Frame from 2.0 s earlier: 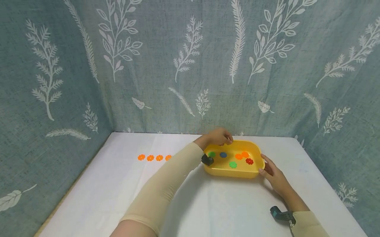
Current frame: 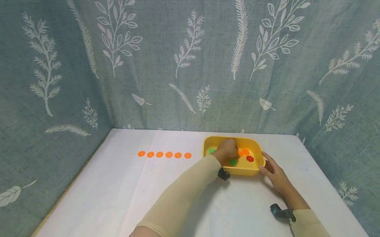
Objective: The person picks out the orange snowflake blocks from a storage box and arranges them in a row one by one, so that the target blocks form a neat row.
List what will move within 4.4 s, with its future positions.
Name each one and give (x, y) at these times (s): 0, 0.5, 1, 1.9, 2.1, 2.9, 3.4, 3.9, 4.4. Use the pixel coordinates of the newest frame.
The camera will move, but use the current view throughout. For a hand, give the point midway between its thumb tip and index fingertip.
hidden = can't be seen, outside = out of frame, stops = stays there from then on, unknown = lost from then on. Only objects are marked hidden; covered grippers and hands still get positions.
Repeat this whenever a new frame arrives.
orange snowflake block: (240, 154) (241, 154) (246, 149) (243, 148) (240, 147) (223, 143) (210, 142) (198, 143) (184, 146)
left hand: (232, 154) (234, 155) (238, 153) (235, 149) (232, 149) (216, 142) (204, 142) (192, 143) (178, 147)

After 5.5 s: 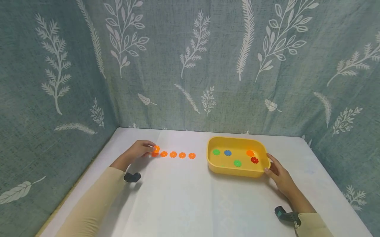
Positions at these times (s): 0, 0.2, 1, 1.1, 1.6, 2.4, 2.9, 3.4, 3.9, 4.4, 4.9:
orange snowflake block: (156, 149) (152, 149) (139, 150) stops
left hand: (150, 147) (146, 147) (133, 148) (132, 148) (132, 150) (132, 151) (132, 151) (133, 151) (148, 137) (180, 134) (209, 137)

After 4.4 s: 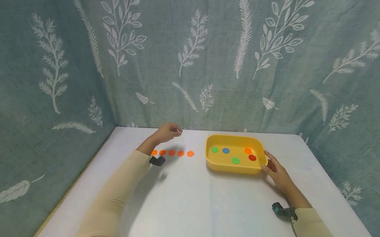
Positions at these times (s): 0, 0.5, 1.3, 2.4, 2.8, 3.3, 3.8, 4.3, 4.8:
left hand: (178, 133) (207, 135) (231, 141) (245, 149) (244, 151) (241, 153) (240, 153) (240, 153) (239, 150)

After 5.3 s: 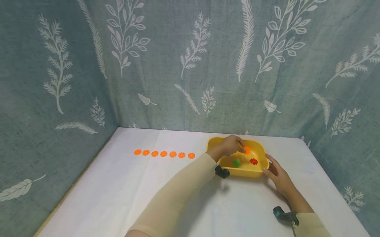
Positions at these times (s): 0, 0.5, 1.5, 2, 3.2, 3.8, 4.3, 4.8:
orange snowflake block: (246, 150) (240, 151) (224, 149) (214, 147) (168, 147) (147, 145) (136, 149) (129, 150)
left hand: (240, 149) (234, 150) (219, 147) (208, 146) (163, 146) (142, 144) (131, 147) (122, 148)

